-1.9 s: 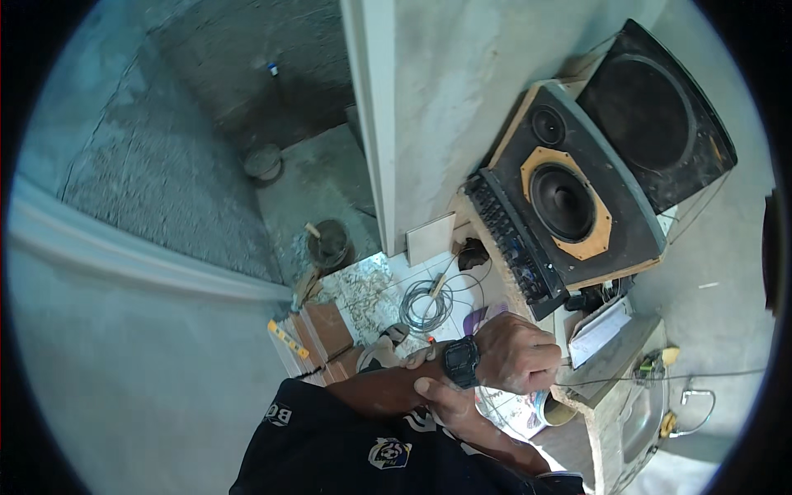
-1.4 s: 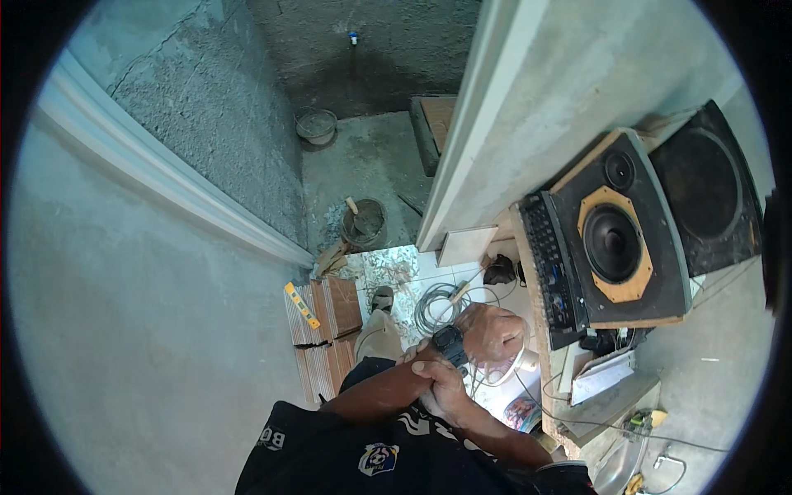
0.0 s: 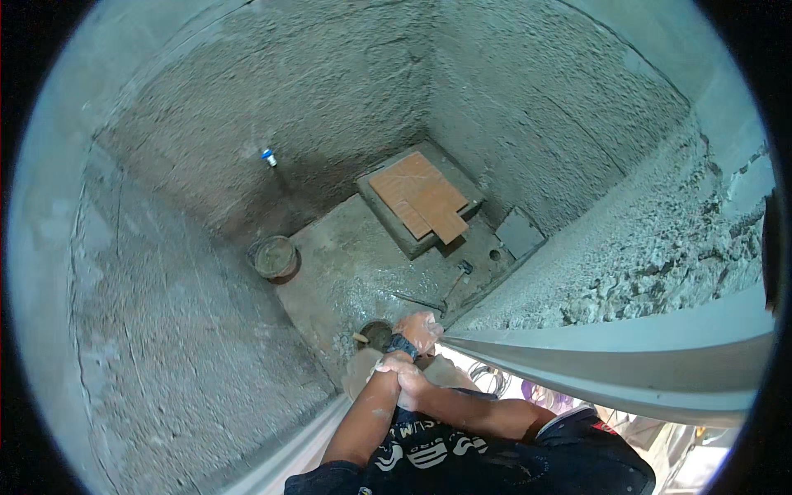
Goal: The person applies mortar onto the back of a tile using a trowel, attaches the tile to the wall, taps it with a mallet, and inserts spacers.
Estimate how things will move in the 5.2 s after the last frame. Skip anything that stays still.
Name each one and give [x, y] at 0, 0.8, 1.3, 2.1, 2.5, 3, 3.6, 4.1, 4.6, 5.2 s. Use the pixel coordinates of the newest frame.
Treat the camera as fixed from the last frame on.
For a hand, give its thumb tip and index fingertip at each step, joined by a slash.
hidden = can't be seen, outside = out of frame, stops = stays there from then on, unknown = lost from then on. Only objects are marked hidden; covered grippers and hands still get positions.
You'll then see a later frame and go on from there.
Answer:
left hand: [439, 328]/[429, 328] [395, 267]/[388, 263] [356, 232]/[355, 231] [405, 219]/[404, 218] [415, 216]/[415, 215] [440, 207]/[439, 206] [440, 218]/[443, 217] [436, 192]/[441, 188] [428, 190]/[438, 180] [438, 192]/[448, 184]
right hand: [381, 367]/[375, 369] [343, 237]/[340, 240] [310, 200]/[309, 205] [366, 189]/[364, 184] [388, 190]/[383, 191] [412, 185]/[414, 187] [417, 192]/[415, 194] [446, 204]/[456, 209] [463, 232]/[465, 242] [444, 213]/[456, 219]

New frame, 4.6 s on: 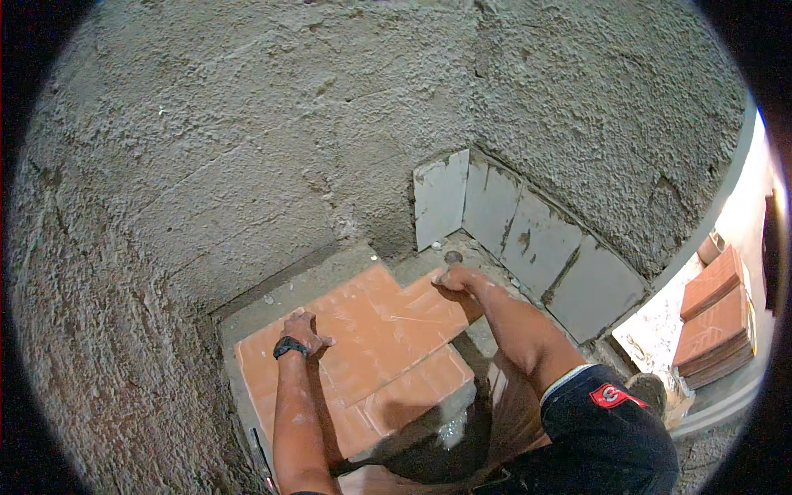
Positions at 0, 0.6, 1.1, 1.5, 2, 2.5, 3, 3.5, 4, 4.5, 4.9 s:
mortar bucket with wire handle: [646, 394] [646, 394] [646, 394] [646, 394] [646, 394] [620, 371] [528, 335] [525, 326] [516, 334] [547, 338] [555, 353]
trowel with wooden handle: [629, 430] [629, 430] [629, 430] [629, 430] [629, 430] [629, 430] [629, 430] [629, 430] [513, 371] [529, 383] [549, 372]
left hand: [331, 344]/[311, 317] [345, 317]/[329, 296] [352, 320]/[344, 301] [342, 316]/[332, 300] [353, 326]/[327, 300] [368, 325]/[341, 300] [374, 317]/[352, 303] [507, 331]/[492, 307] [492, 328]/[474, 319] [536, 319]/[518, 319] [551, 331]/[539, 320]
right hand: [438, 284]/[452, 285] [452, 278]/[461, 256] [479, 317]/[485, 300] [612, 348]/[624, 336] [673, 386]/[672, 399] [662, 334]/[665, 353] [544, 310]/[555, 315] [557, 326]/[565, 316] [535, 360]/[545, 356] [558, 373]/[551, 377] [579, 372]/[581, 363]

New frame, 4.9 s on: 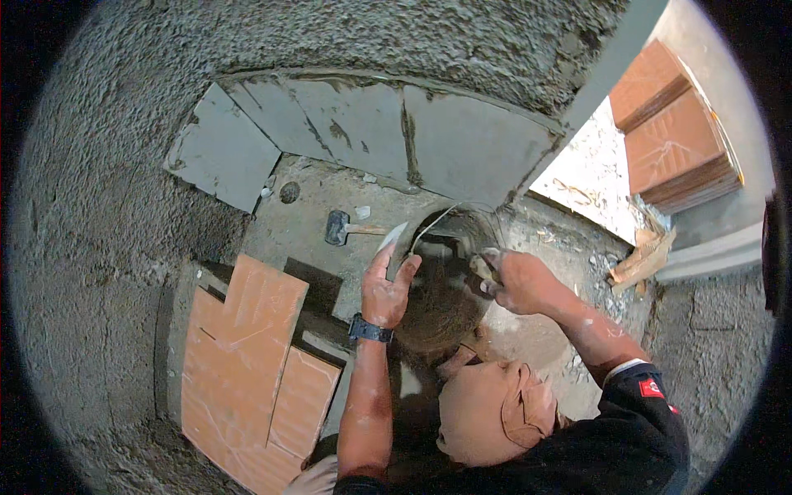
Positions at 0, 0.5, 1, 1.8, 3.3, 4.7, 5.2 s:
mortar bucket with wire handle: [443, 280] [449, 277] [445, 285] [448, 284] [461, 287] [441, 287] [441, 275]
trowel with wooden handle: [470, 261] [456, 292] [460, 278] [463, 308] [491, 312] [480, 319] [466, 340]
left hand: [417, 258]/[399, 241] [432, 257]/[417, 241] [410, 266]/[401, 251] [430, 275]/[415, 258] [458, 290]/[437, 269] [438, 291]/[420, 267] [429, 284]/[411, 268]
right hand: [495, 288]/[494, 269] [474, 323]/[467, 297] [477, 307]/[473, 289] [476, 342]/[474, 319] [520, 349]/[517, 328] [497, 345]/[489, 331] [478, 358]/[468, 344]

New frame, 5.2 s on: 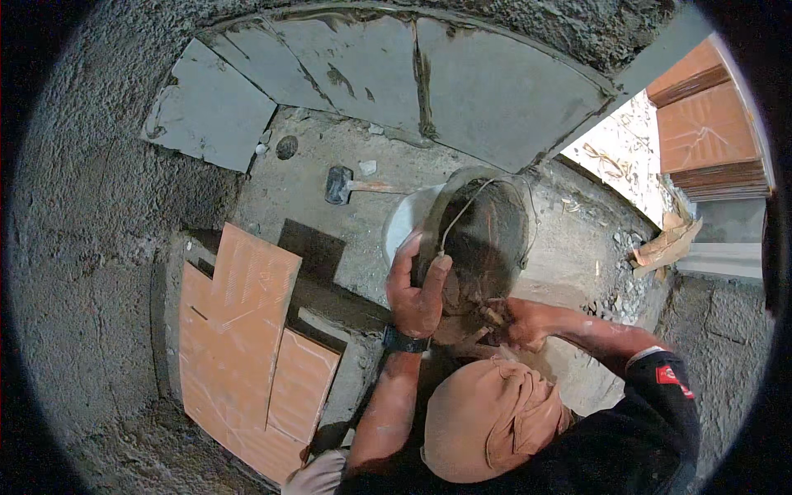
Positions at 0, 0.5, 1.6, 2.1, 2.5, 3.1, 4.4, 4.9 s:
mortar bucket with wire handle: [460, 254] [466, 246] [401, 243] [370, 309] stops
trowel with wooden handle: [478, 309] [474, 312] [479, 278] [279, 287] [210, 360] [215, 356] [199, 362] [223, 364]
left hand: [444, 259]/[423, 238] [438, 254]/[419, 230] [354, 255]/[353, 253] [340, 317]/[329, 309] [248, 397]/[206, 373] [254, 402]/[206, 371] stops
right hand: [492, 340]/[481, 322] [499, 341]/[472, 324] [527, 325]/[518, 294] [368, 343]/[338, 304] [262, 372]/[244, 355] [274, 370]/[253, 355] [195, 358]/[220, 347] [227, 366]/[241, 337]

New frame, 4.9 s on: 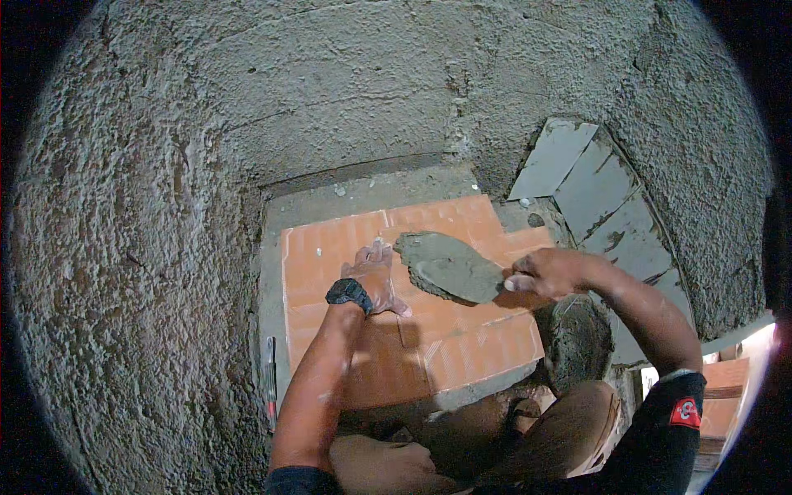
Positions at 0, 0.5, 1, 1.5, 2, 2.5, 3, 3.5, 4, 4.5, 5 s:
trowel with wooden handle: [475, 275] [479, 300] [479, 262] [495, 278] [460, 270] [457, 292] [477, 304] [500, 302] [575, 305] [588, 364] [586, 364]
left hand: [404, 316]/[385, 246] [404, 319]/[385, 248] [403, 318]/[384, 247] [403, 316]/[385, 247] [379, 333]/[362, 287] [405, 314]/[386, 247] [402, 319]/[385, 248] [397, 320]/[383, 247] [382, 310]/[383, 245] [358, 265]/[368, 263] [547, 308]/[545, 284]
right hand: [514, 284]/[525, 283] [506, 299]/[504, 331] [506, 282]/[520, 278] [520, 284]/[533, 306] [473, 275]/[481, 301] [488, 301]/[501, 303] [505, 307]/[526, 313] [533, 320]/[545, 319] [596, 337]/[601, 333] [594, 402]/[597, 391] [591, 402]/[595, 394]

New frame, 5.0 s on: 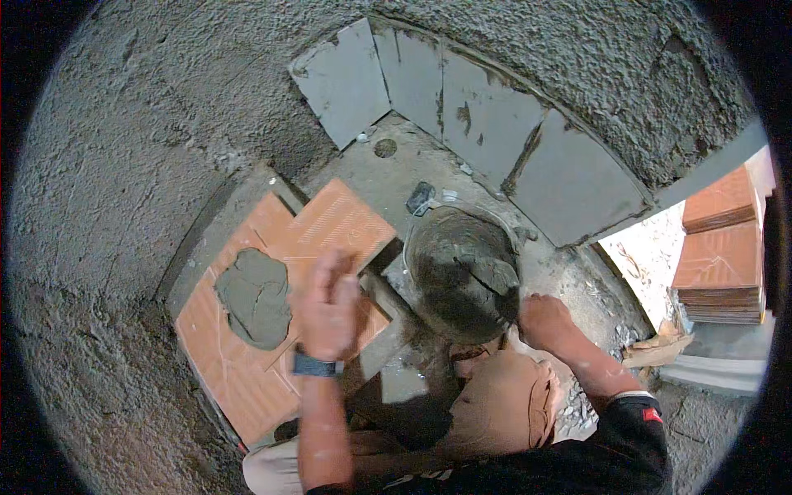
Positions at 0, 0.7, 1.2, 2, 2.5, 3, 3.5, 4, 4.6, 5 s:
mortar bucket with wire handle: [463, 273] [492, 272] [519, 287] [520, 292] [517, 290] [510, 281] [467, 270] [448, 287] stops
trowel with wooden handle: [497, 282] [520, 265] [506, 329] [509, 329] [505, 341] [497, 339] [511, 318] [428, 243] [325, 253] [376, 186]
left hand: [348, 282]/[338, 255] [463, 266]/[441, 239] [503, 274]/[500, 244] [507, 290]/[501, 262] [497, 289]/[489, 266] [481, 259]/[467, 241] [420, 244]/[409, 239] [340, 312]/[329, 298] [271, 362]/[232, 332] [272, 363]/[236, 320]
right hand: [526, 325]/[529, 311] [542, 293]/[546, 284] [523, 343]/[526, 329] [518, 356]/[520, 348] [507, 373]/[501, 360] [515, 368]/[501, 345] [540, 369]/[538, 355] [501, 316]/[484, 270] [394, 285]/[377, 260] [413, 209]/[426, 206]

